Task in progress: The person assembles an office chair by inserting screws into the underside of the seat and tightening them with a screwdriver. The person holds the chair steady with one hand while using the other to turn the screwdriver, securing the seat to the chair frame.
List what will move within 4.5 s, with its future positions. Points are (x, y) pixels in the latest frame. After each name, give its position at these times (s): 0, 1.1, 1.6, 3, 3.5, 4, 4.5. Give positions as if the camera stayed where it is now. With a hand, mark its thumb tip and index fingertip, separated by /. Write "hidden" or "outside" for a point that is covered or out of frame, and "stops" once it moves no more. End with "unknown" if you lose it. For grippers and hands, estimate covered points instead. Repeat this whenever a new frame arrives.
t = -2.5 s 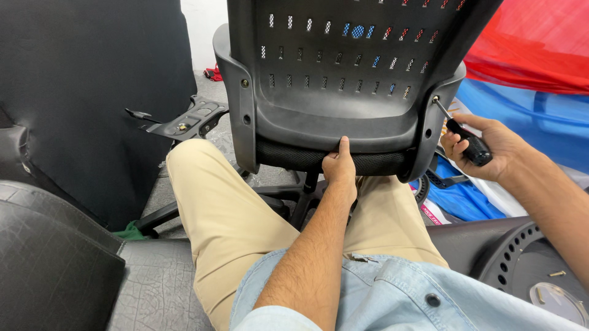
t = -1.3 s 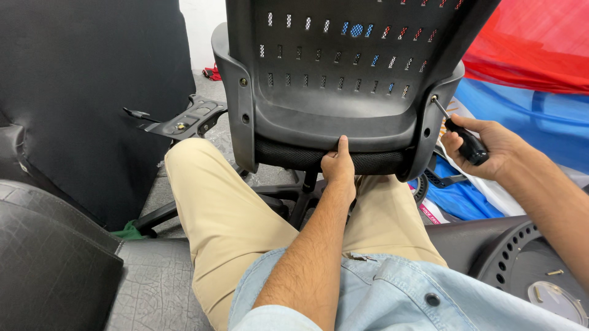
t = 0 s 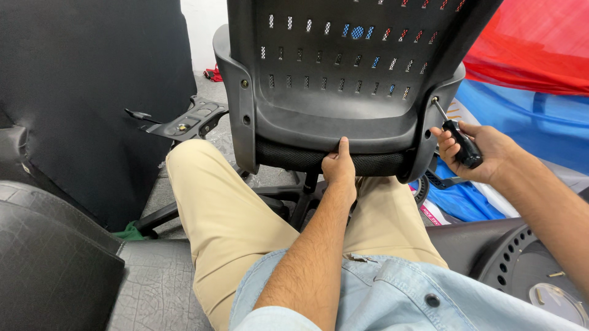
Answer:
right hand: (459, 121)/(435, 132) (457, 115)/(441, 128) (460, 118)/(443, 130) (455, 119)/(448, 133) (456, 116)/(448, 130) stops

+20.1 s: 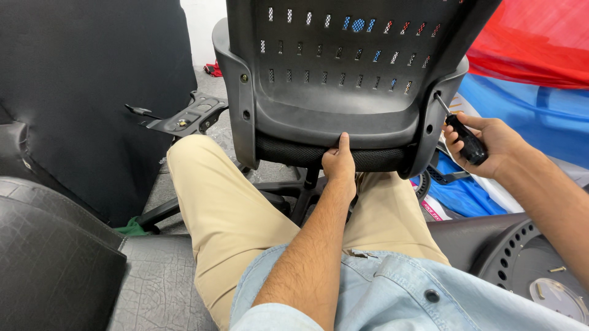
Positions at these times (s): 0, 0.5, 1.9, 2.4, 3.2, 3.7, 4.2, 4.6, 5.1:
black-handled screwdriver: (465, 137) (465, 138) (467, 132) (458, 142) (461, 141) (472, 125) (471, 134) (478, 125) (475, 137)
right hand: (459, 114)/(451, 127) (460, 117)/(451, 128) (464, 112)/(452, 123) (449, 122)/(449, 132) (450, 123)/(450, 135) (466, 108)/(454, 117) (459, 121)/(464, 130) (468, 106)/(460, 115) (464, 126)/(466, 130)

